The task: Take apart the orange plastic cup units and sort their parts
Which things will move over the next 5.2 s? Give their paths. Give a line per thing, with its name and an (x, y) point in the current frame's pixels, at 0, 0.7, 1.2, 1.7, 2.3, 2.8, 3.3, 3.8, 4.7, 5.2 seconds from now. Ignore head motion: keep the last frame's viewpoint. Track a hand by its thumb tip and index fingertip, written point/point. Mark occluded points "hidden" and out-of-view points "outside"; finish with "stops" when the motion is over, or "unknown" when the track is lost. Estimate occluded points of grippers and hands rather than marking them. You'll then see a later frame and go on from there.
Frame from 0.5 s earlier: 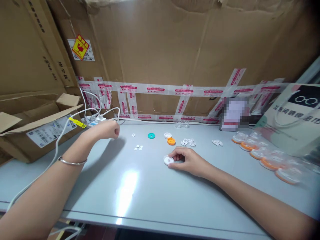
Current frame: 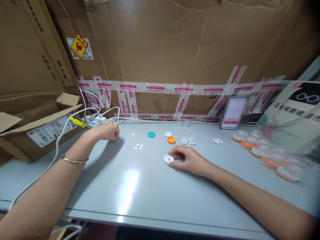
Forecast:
white round base disc: (169, 159) (174, 142) (175, 141) (171, 142) (157, 137) stops
small white gear: hidden (168, 159) (169, 160) (166, 157) (147, 126) (129, 134) (132, 134) stops
orange cup base: (238, 139) (238, 139) (238, 139) (238, 139) (238, 139) (238, 139) (238, 139) (242, 139) (175, 165) (174, 163)
clear plastic lid: (239, 135) (239, 135) (239, 135) (239, 135) (239, 135) (239, 135) (239, 135) (245, 134) (178, 157) (177, 157)
left hand: (115, 139)/(115, 140) (132, 133)/(132, 135) (170, 161)/(170, 160) (166, 156)/(167, 157) (145, 126)/(144, 127) (128, 132)/(129, 133) (132, 132)/(132, 132) (134, 129)/(133, 131) (180, 176)/(171, 161) (177, 168)/(172, 163)
right hand: (171, 164)/(169, 159) (174, 147)/(173, 142) (175, 147)/(175, 138) (170, 147)/(169, 140) (155, 140)/(157, 135) (191, 126)/(191, 124) (245, 133)/(247, 133) (234, 132)/(243, 131) (174, 161)/(177, 156) (175, 163)/(173, 159)

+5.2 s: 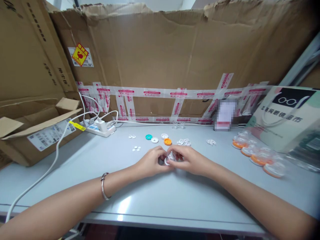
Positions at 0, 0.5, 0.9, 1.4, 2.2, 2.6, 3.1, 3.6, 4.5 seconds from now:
clear plastic lid: (171, 156) (196, 123) (190, 125) stops
white plastic cup body: (169, 161) (170, 162) (169, 162) (170, 161) (169, 156) stops
white basket holder stem: hidden (170, 157) (170, 156) (170, 156) (174, 138) (172, 139) (177, 143) (171, 144) (171, 152)
left hand: (172, 167)/(168, 163) (173, 169)/(171, 163) (172, 168)/(171, 162) (172, 167)/(171, 162) (173, 162)/(172, 155) (168, 154)/(169, 148) (176, 150)/(178, 142) (169, 147)/(172, 143) (171, 156)/(174, 150)
right hand: (171, 162)/(169, 159) (194, 126)/(196, 122) (189, 126)/(190, 122) (174, 154)/(177, 153) (170, 140)/(178, 148) (169, 141)/(175, 149) (174, 146)/(170, 150) (173, 148)/(169, 146) (175, 151)/(170, 152)

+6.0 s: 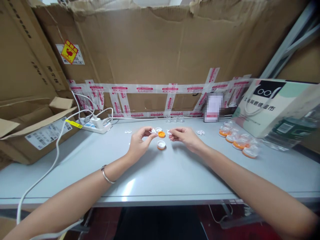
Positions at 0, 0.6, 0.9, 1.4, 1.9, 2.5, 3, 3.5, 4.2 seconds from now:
white basket holder stem: (154, 131) (156, 132) (159, 135) (159, 136) (161, 137) (161, 139) (161, 138) (160, 136) (157, 131)
white perforated basket cover: (170, 133) (178, 134) hidden hidden hidden hidden hidden hidden hidden
white perforated basket cover: hidden hidden hidden hidden hidden hidden (162, 138) (162, 136) (175, 130)
left hand: (157, 135)/(155, 131) (158, 133)/(158, 132) (159, 134)/(158, 136) (159, 139)/(161, 136) (160, 139)/(163, 136) (161, 140)/(164, 138) (160, 140)/(163, 137) (160, 139)/(162, 134) (158, 133)/(160, 130)
right hand: (169, 131)/(169, 133) (178, 133)/(180, 133) (167, 130)/(165, 132) (160, 135)/(160, 136) (161, 136)/(158, 137) (162, 135)/(162, 139) (162, 135)/(162, 139) (162, 136)/(162, 135) (176, 129)/(177, 131)

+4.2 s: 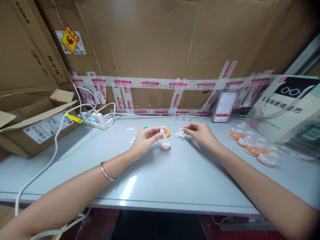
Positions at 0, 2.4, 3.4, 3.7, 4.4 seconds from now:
white plastic cup body: (165, 145) (164, 143) (166, 142) (168, 140) (172, 124)
right hand: (182, 130)/(184, 131) (163, 147)/(164, 143) (163, 146)/(165, 144) (166, 142)/(165, 140) (171, 127)/(171, 122)

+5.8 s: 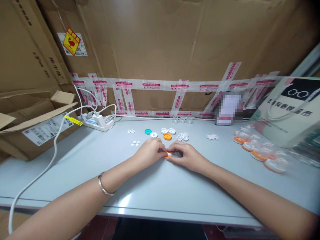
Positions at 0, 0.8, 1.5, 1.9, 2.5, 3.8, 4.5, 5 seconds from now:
tiny white gear: (166, 153) (131, 138) hidden hidden hidden hidden hidden hidden
tiny white gear: (170, 154) (170, 154) (170, 153) (168, 152) (166, 146) hidden hidden hidden
left hand: (168, 153)/(168, 155) (127, 136)/(128, 139) (162, 148)/(162, 143) (169, 156)/(168, 153) (164, 144)/(164, 145) (166, 151)/(164, 153) (166, 152)/(162, 154) (132, 129)/(133, 130)
right hand: (169, 157)/(167, 155) (170, 157)/(169, 156) (169, 156)/(169, 154) (169, 152)/(170, 152) (169, 145)/(168, 145) (167, 158)/(169, 155) (168, 157)/(169, 154) (167, 158)/(166, 152)

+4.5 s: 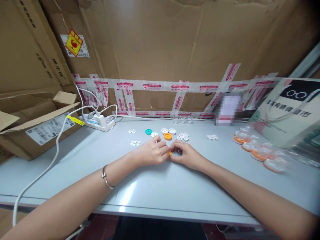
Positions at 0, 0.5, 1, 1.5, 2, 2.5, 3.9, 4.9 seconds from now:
orange cup base: (170, 154) (167, 153) (167, 153) (170, 144) (175, 136) (174, 137) (147, 137) (147, 137)
small white gear: hidden hidden hidden (166, 153) (167, 153) (168, 158) (130, 133) hidden
left hand: (167, 151)/(163, 154) (133, 129)/(134, 130) (110, 134)/(112, 135) (122, 123)/(124, 126) (167, 155)/(168, 153) (168, 158)/(169, 159) (129, 134)/(129, 134) (135, 128)/(133, 130)
right hand: (168, 157)/(169, 154) (168, 157)/(167, 152) (168, 157)/(166, 152) (169, 149)/(170, 143) (173, 140)/(175, 132) (173, 141)/(173, 133) (180, 117)/(179, 114) (234, 136)/(238, 131)

